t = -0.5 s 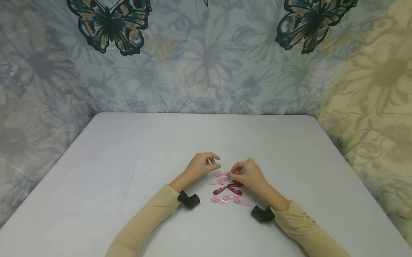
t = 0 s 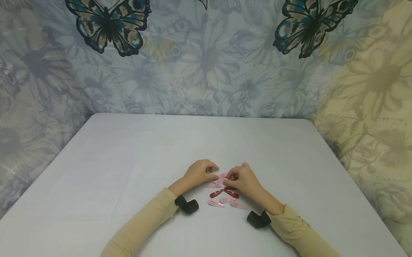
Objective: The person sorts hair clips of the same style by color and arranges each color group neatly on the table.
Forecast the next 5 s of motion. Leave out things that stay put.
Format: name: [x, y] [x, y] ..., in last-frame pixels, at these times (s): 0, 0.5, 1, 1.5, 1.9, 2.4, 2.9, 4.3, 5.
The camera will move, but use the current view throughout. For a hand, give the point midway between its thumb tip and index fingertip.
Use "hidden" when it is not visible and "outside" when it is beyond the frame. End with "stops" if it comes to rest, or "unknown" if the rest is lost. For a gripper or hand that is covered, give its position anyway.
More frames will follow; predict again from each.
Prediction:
pink hair clip: [221, 176] [221, 176] [218, 173] [217, 175] [210, 166] [180, 148] [157, 140] [144, 138] [145, 139]
left hand: [225, 175] [224, 177] [220, 176] [223, 175] [216, 166] [187, 146] [163, 140] [148, 138] [151, 138]

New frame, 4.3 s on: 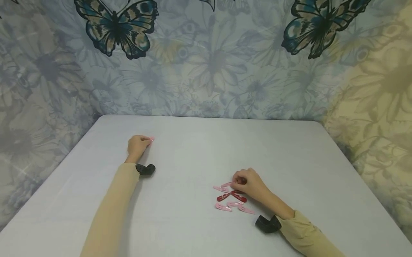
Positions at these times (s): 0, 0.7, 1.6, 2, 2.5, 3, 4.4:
pink hair clip: [227, 184] [227, 183] [228, 181] [228, 180] [232, 178] [236, 178] [185, 147]
right hand: [239, 186] [239, 185] [239, 184] [240, 182] [242, 180] [241, 175] [189, 145]

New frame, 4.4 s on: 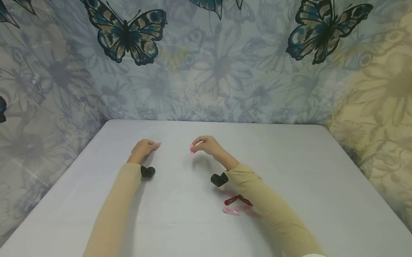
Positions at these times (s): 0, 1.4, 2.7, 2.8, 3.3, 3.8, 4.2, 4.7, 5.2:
pink hair clip: [192, 150] [167, 147] stops
right hand: [196, 149] [173, 145] [182, 138] [186, 138] [223, 148] [238, 173] [238, 191] [236, 193] [239, 187]

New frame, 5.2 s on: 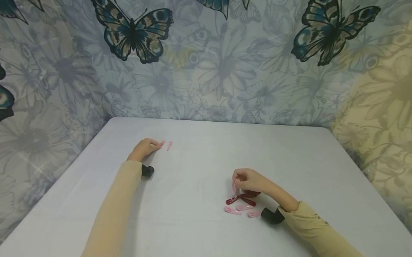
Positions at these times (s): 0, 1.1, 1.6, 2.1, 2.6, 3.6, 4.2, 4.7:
pink hair clip: [234, 187] [226, 156] [204, 144] [195, 145] [185, 144] [178, 144] stops
right hand: [241, 187] [232, 157] [211, 145] [201, 146] [192, 144] [185, 145] stops

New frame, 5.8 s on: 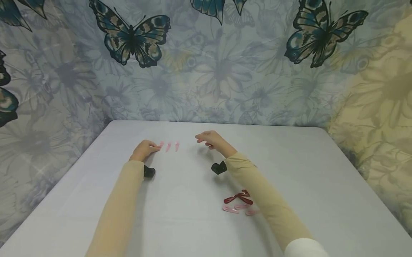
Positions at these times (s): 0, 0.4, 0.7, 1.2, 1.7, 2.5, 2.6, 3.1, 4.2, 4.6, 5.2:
pink hair clip: [241, 207] [241, 207] [241, 207] [241, 207] [241, 207] [239, 207] [239, 206] [237, 203] [231, 174] [216, 153] [193, 148]
right hand: [202, 138] [209, 147] [222, 155] [240, 183] [242, 197] [243, 206] [243, 207] [241, 204] [236, 172] [221, 153] [198, 146]

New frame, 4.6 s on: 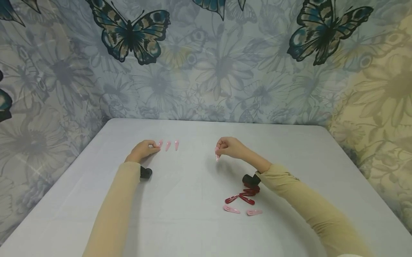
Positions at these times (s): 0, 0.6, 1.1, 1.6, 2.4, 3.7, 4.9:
pink hair clip: [217, 153] [194, 147] [186, 145] stops
pink hair clip: [232, 209] [232, 209] [232, 209] [232, 209] hidden [228, 208] [221, 167]
right hand: [222, 152] [199, 145] [191, 143] [190, 142] [190, 143] [233, 209] [224, 167]

